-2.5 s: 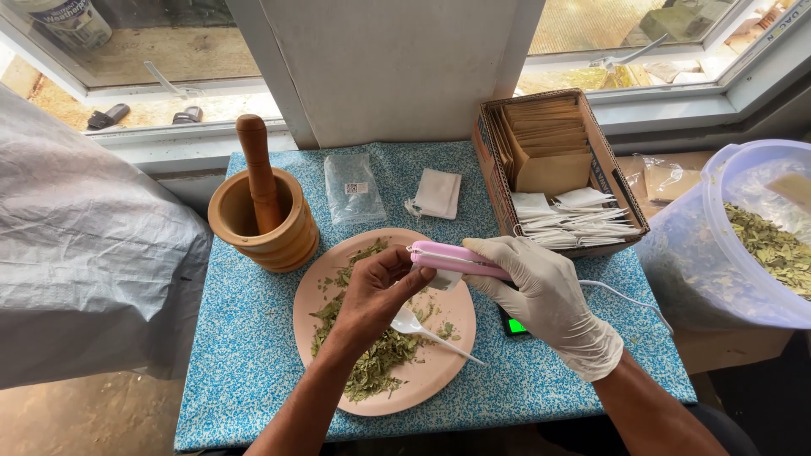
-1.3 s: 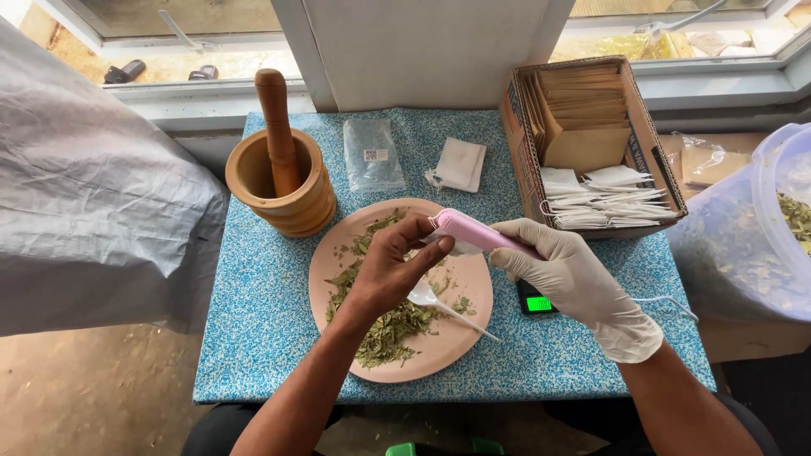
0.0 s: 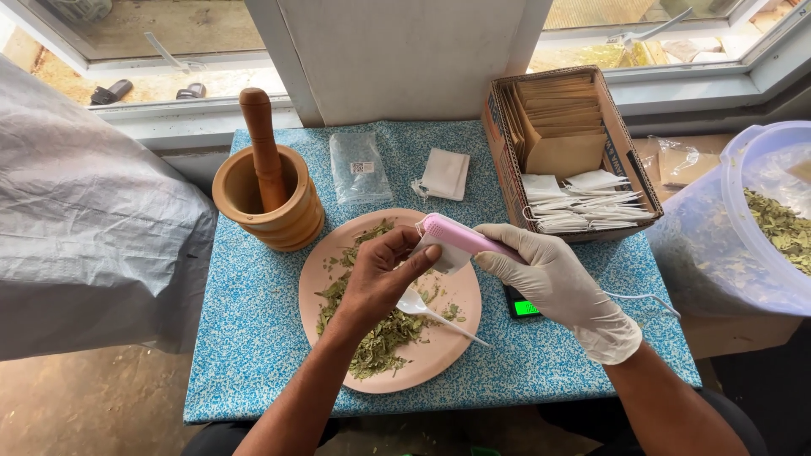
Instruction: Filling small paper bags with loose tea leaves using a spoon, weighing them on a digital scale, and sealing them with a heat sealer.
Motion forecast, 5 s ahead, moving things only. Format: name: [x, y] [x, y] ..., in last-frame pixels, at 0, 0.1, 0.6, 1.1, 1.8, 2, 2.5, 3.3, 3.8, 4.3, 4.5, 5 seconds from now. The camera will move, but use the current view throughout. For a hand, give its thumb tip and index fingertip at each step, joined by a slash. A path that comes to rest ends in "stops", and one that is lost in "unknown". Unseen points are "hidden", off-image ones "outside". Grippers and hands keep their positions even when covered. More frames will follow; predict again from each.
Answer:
pink heat sealer: [479, 244] [479, 245] [481, 241] [473, 238] [461, 205] [455, 197] [443, 203] [449, 210] [456, 217] [570, 273] [610, 299] [613, 301]
filled white tea bag: [444, 253] [445, 254] [444, 252] [438, 246] [426, 210] [421, 201] [412, 206] [415, 212] [426, 225] [421, 210] [417, 209] [408, 211]
left hand: [443, 253]/[439, 252] [445, 253]/[441, 252] [445, 252]/[442, 247] [437, 246]/[435, 241] [425, 212]/[415, 204] [420, 201]/[412, 195] [410, 207]/[400, 204] [410, 214]/[405, 217] [419, 223]/[409, 226] [406, 216]/[392, 223] [402, 217]/[393, 222] [393, 219]/[381, 225]
right hand: [474, 258]/[466, 235] [474, 259]/[468, 234] [475, 256]/[474, 226] [472, 254]/[467, 223] [450, 218]/[455, 191] [440, 208]/[444, 184] [439, 209]/[439, 187] [442, 222]/[439, 203] [451, 231]/[450, 211] [559, 288]/[554, 253] [597, 313]/[600, 279] [597, 315]/[615, 276]

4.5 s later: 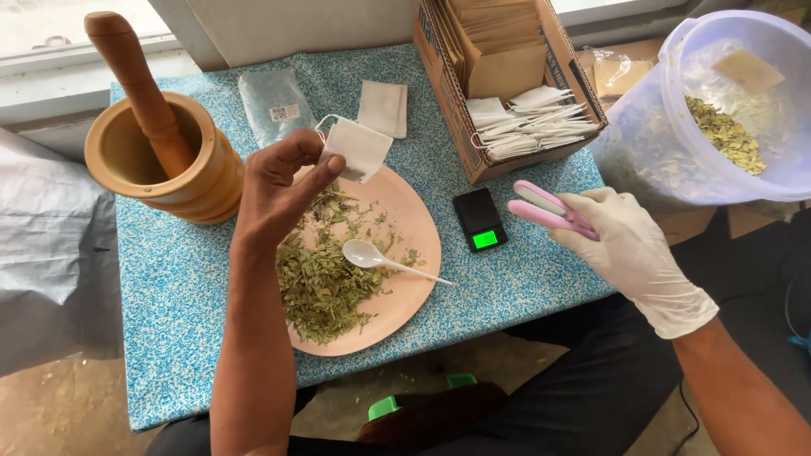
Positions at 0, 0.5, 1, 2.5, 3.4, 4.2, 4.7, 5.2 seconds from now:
filled white tea bag: [356, 149] [344, 153] [375, 181] [438, 139] [540, 102] [530, 95] stops
left hand: [340, 161]/[331, 169] [330, 165]/[318, 175] [356, 194]/[360, 196] [359, 176]/[365, 159] [326, 166]/[335, 158] [286, 191]/[299, 177] [290, 171]/[293, 158] [310, 169]/[316, 153]
right hand: [556, 234]/[555, 200] [553, 236]/[567, 194] [533, 207]/[516, 185] [464, 123]/[448, 123] [522, 96]/[528, 83] [525, 78]/[525, 71] [393, 123]/[393, 116] [386, 129]/[395, 120]

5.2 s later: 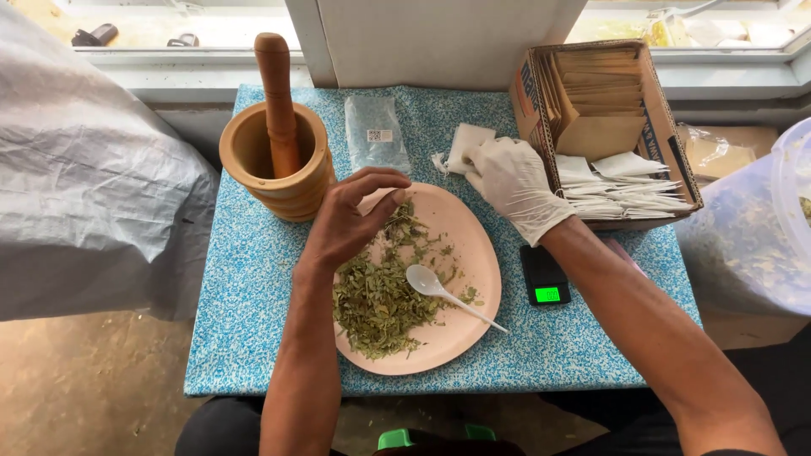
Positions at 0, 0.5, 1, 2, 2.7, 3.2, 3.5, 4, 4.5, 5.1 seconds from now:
white drawstring tea bag: [469, 148] [465, 149] [469, 147] [491, 98] [435, 221] [445, 236] [443, 247] [435, 251] [444, 255] [457, 245]
left hand: [403, 194]/[412, 182] [405, 194]/[414, 185] [405, 194]/[416, 181] [409, 198]/[419, 173] [433, 227]/[430, 200] [442, 248]/[447, 200] [436, 244]/[433, 212] [431, 237]/[431, 221] [450, 239]/[462, 221] [463, 275]/[475, 232]
right hand: [468, 168]/[477, 162] [480, 151]/[480, 146] [483, 146]/[482, 136] [500, 80]/[502, 87] [436, 232]/[445, 228] [444, 247]/[456, 249] [462, 270]/[470, 226] [459, 286]/[470, 250] [465, 270]/[463, 255] [486, 247]/[472, 248]

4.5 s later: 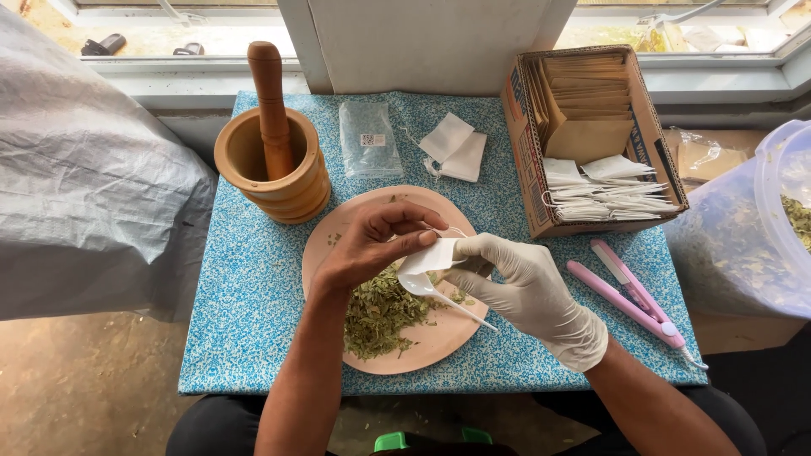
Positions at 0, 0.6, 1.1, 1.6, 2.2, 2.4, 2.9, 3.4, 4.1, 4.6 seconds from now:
white drawstring tea bag: [428, 257] [441, 247] [434, 255] [386, 214] [370, 212] [368, 209] [388, 213] [391, 207] [396, 220] [389, 226]
white plastic spoon: [440, 296] [440, 296] [440, 296] [440, 296] [440, 295] [441, 291] [503, 275] [483, 292] [467, 280] [479, 252]
left hand: [435, 241]/[447, 224] [447, 277]/[460, 235] [445, 277]/[455, 236] [401, 233]/[397, 196] [383, 228]/[378, 200] [384, 224]/[377, 197] [400, 225]/[397, 202] [404, 219]/[402, 196] [409, 238]/[403, 202] [403, 245]/[397, 209]
right hand: [449, 272]/[447, 257] [470, 249]/[457, 250] [465, 266]/[454, 254] [467, 298]/[473, 278] [456, 307]/[463, 298] [461, 297]/[466, 293] [539, 260]/[540, 269] [517, 276]/[513, 289] [493, 270]/[493, 271] [505, 243]/[507, 242]

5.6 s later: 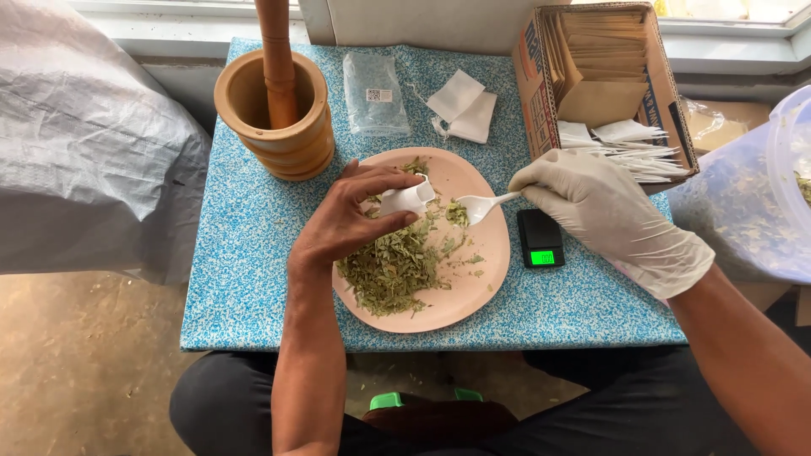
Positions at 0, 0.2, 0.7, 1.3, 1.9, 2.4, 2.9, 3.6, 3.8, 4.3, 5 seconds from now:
white drawstring tea bag: [405, 198] [403, 197] [384, 186] [387, 188] [385, 186] stops
white plastic spoon: [498, 200] [488, 214] [470, 246] [464, 250] [456, 238] [456, 238] [456, 238] [453, 242] [453, 243] [460, 237] [476, 274]
left hand: [417, 218]/[420, 177] [416, 214]/[417, 177] [398, 206]/[396, 165] [400, 204]/[398, 166] [401, 203]/[397, 166] [399, 202]/[396, 164] [396, 200]/[394, 161] [394, 198]/[392, 159] [394, 199]/[390, 161] stops
right hand: [528, 192]/[515, 189] [516, 211]/[502, 204] [496, 242]/[490, 237] [478, 252]/[473, 232] [430, 267]/[426, 259] [429, 270]/[428, 268] [444, 187]/[442, 176] [472, 243]/[473, 229] [465, 241]/[476, 235] [482, 229]/[499, 238] [503, 273]/[515, 275]

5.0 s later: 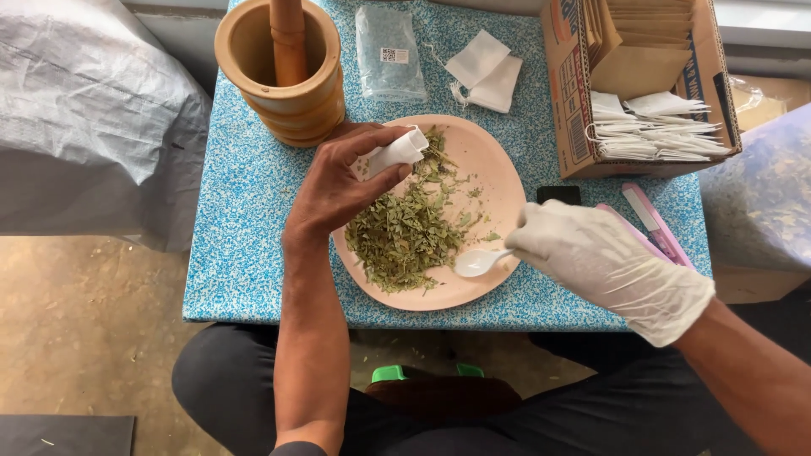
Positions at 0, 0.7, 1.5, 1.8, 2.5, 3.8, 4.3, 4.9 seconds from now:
white drawstring tea bag: [397, 152] [399, 153] [416, 172] [424, 173] [445, 182] [410, 145] [401, 144] [419, 168]
white plastic spoon: [501, 253] [472, 241] [522, 152] [515, 158] [523, 150] [507, 179] [467, 204] [517, 178]
left hand: [411, 169]/[410, 132] [412, 171]/[410, 130] [431, 195]/[438, 151] [438, 196]/[446, 148] [427, 173]/[441, 137] [398, 142]/[388, 117] [385, 137]/[399, 137] [415, 169]/[418, 146]
right hand: [522, 252]/[534, 254] [488, 238]/[484, 237] [531, 153]/[518, 140] [518, 156]/[517, 155] [520, 122]/[516, 152] [529, 183]/[521, 183] [482, 200]/[468, 207] [535, 186]/[511, 176]

